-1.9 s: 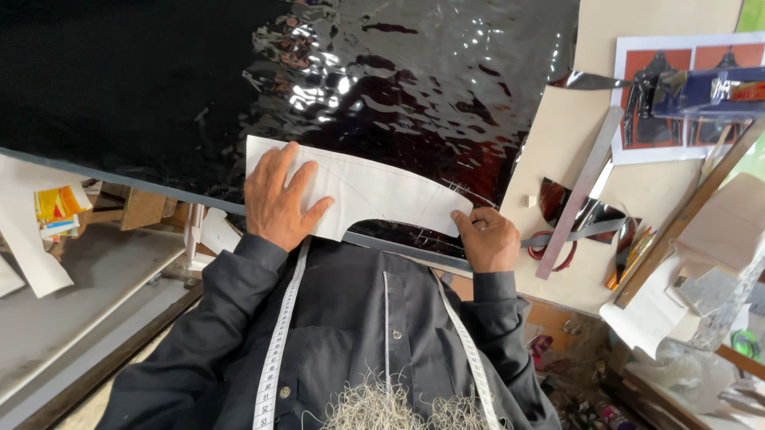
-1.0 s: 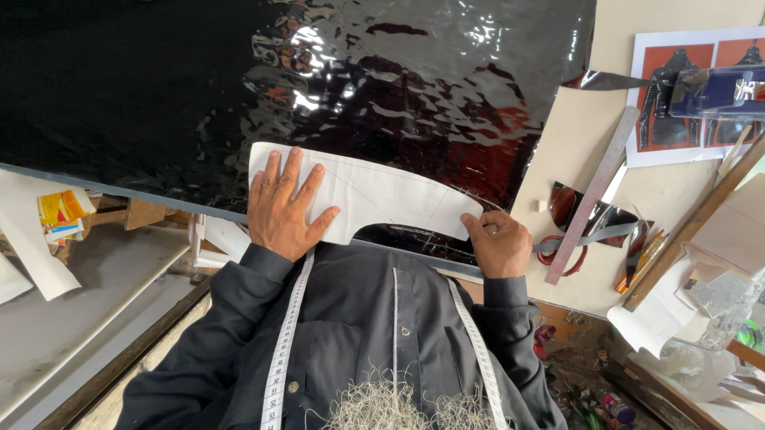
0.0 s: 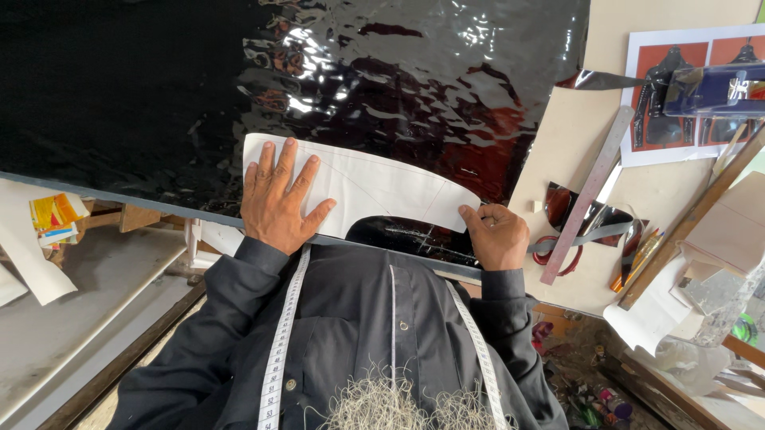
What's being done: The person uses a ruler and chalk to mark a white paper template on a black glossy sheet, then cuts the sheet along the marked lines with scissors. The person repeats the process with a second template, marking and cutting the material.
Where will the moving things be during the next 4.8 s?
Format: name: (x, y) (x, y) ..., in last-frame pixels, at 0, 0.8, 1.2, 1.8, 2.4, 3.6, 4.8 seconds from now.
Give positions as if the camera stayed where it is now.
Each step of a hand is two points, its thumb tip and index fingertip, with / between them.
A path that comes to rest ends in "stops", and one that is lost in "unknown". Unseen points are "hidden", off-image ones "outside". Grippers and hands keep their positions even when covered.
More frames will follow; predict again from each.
long curved white paper template: (362, 186) (345, 150) stops
small white chalk piece: hidden (488, 177) (289, 129) (258, 123) (302, 128) (375, 132) (428, 144)
left hand: (333, 202)/(314, 158) (339, 187)/(300, 150) (340, 181)/(300, 144) (344, 183)/(306, 136) (346, 180)/(313, 136) (351, 176)/(317, 128) (350, 173)/(316, 123)
right hand: (464, 207)/(475, 217) (486, 176)/(483, 158) (295, 129)/(290, 115) (267, 124)/(261, 114) (315, 130)/(306, 119) (384, 137)/(384, 125) (436, 151)/(441, 140)

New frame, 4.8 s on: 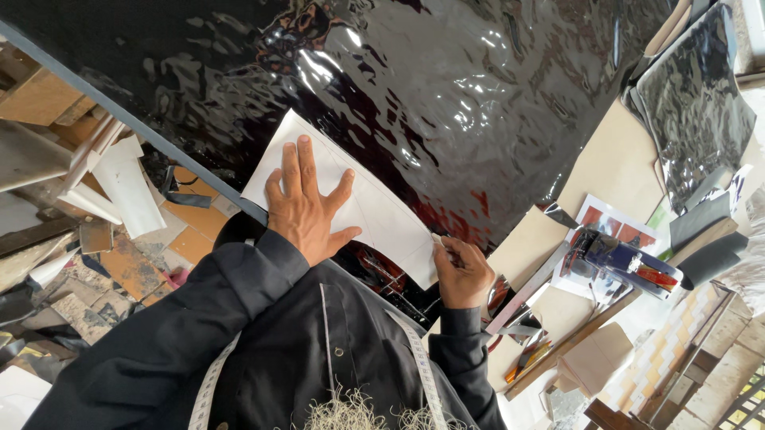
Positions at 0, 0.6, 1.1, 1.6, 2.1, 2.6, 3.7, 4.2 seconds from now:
small white chalk piece: (436, 239) (490, 270) stops
steel ruler: (532, 282) (532, 282) (531, 290) (527, 303) (572, 296) stops
red-handled scissors: (516, 317) (516, 317) (516, 317) (516, 317) (516, 317) (506, 320) (502, 321) (476, 352)
narrow glossy black strip: hidden hidden (505, 331) (505, 331) (505, 331) (520, 333) (585, 314) (585, 314)
left hand: (355, 226)/(351, 167) (356, 219)/(349, 159) (355, 213)/(349, 153) (354, 210)/(349, 151) (349, 204)/(342, 146) (350, 207)/(346, 150) (348, 205)/(341, 148) (346, 215)/(338, 156)
right hand: (438, 247)/(446, 240) (498, 280)/(507, 273) (476, 334)/(503, 332) (497, 347)/(508, 342) (562, 357)/(577, 354) (483, 332)/(493, 345) (482, 338)/(499, 345) (479, 370)/(457, 366)

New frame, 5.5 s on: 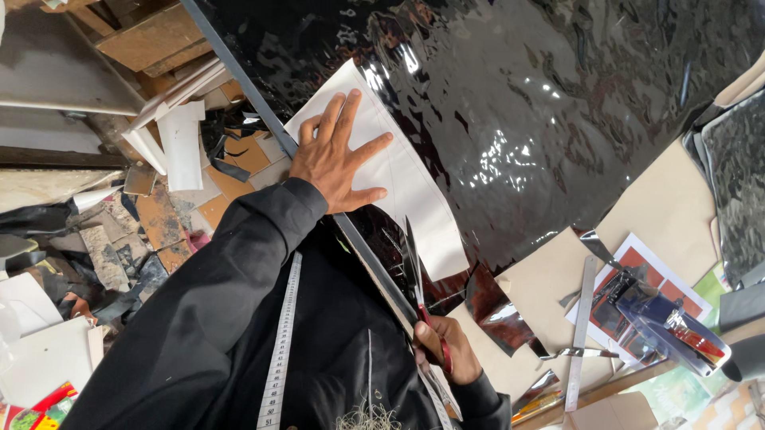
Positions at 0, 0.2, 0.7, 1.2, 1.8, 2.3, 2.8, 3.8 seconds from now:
long curved white paper template: (392, 179) (391, 181) (391, 174) (389, 174) (388, 165) (382, 162) stops
red-handled scissors: (422, 305) (414, 295) (408, 291) (408, 285) (407, 263) (403, 254) (405, 247) (401, 212)
left hand: (383, 192)/(388, 136) (383, 191)/(388, 136) (381, 190)/(385, 135) (381, 189)/(386, 136) (373, 181)/(367, 116) (373, 184)/(358, 114) (370, 182)/(356, 114) (368, 178)/(354, 110)
right hand: (420, 322)/(422, 350) (408, 310)/(411, 337) (395, 305)/(399, 329) (397, 299)/(399, 325) (399, 277)/(403, 307) (396, 268)/(399, 299) (396, 261)/(401, 290) (390, 225)/(401, 254)

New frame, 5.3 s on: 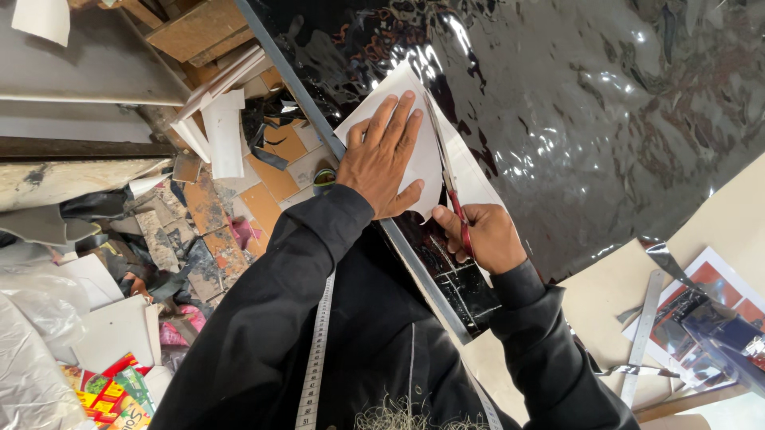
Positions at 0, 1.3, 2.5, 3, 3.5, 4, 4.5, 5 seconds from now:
long curved white paper template: (428, 161) (483, 234) (483, 266) (467, 259) (466, 261) stops
wide white paper template piece: hidden (395, 139) (434, 43) stops
red-handled scissors: (452, 191) (559, 333) (560, 361) stops
left hand: (416, 181)/(412, 110) (407, 180)/(410, 112) (438, 283)/(483, 255) (423, 262)/(449, 234) (426, 254)/(449, 234) (425, 251)/(449, 235) (419, 247)/(448, 231) (416, 250)/(445, 231)
right hand: (436, 210)/(449, 238) (532, 346)/(521, 350) (461, 313)/(488, 301) (456, 318)/(480, 305) (458, 316)/(482, 304) (461, 322)/(479, 306) stops

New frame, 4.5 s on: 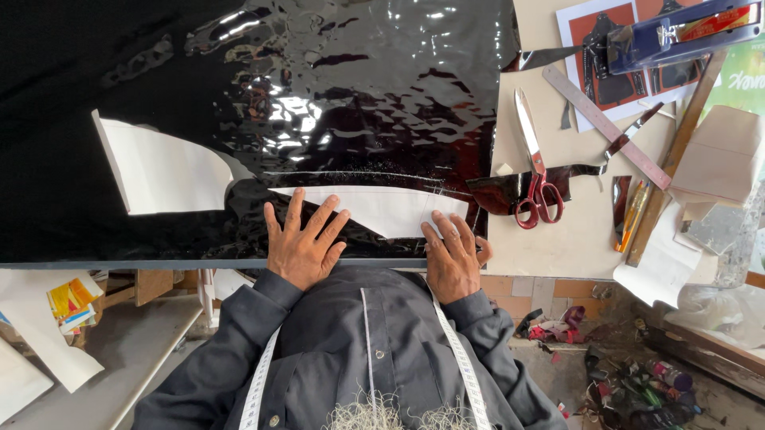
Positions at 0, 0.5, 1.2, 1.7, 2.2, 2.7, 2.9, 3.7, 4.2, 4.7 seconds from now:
right hand: (433, 245)/(424, 224) (433, 248)/(425, 227) (431, 250)/(424, 230) (430, 250)/(423, 230) (431, 249)/(425, 230) (433, 248)/(423, 230) (433, 248)/(423, 230) (457, 232)/(480, 218) (406, 281)/(405, 265) (446, 232)/(462, 217)

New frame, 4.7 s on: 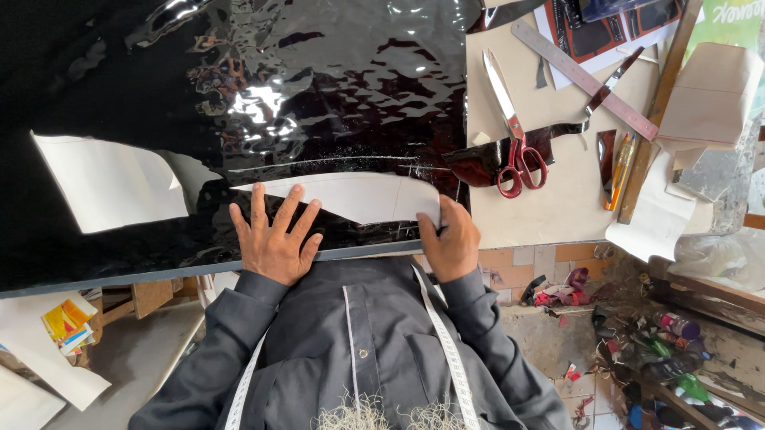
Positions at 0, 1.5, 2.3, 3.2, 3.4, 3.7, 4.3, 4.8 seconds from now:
long curved white paper template: (359, 197) (358, 195) (360, 197) (348, 195) (352, 196) (356, 196) (319, 204) (350, 191)
small white chalk piece: (480, 139) (480, 139) (480, 139) (480, 139) (480, 139) (480, 139) (480, 139) (464, 146)
left hand: (321, 233)/(317, 203) (323, 236)/(318, 204) (324, 236)/(320, 205) (342, 217)/(308, 202) (345, 217)/(309, 199) (351, 219)/(315, 201) (322, 223)/(287, 204) (336, 217)/(300, 193)
right hand: (422, 216)/(436, 198) (420, 212)/(438, 193) (421, 214)/(440, 194) (413, 218)/(404, 204) (417, 215)/(409, 204) (427, 218)/(418, 207) (437, 197)/(431, 185) (462, 148)/(470, 138)

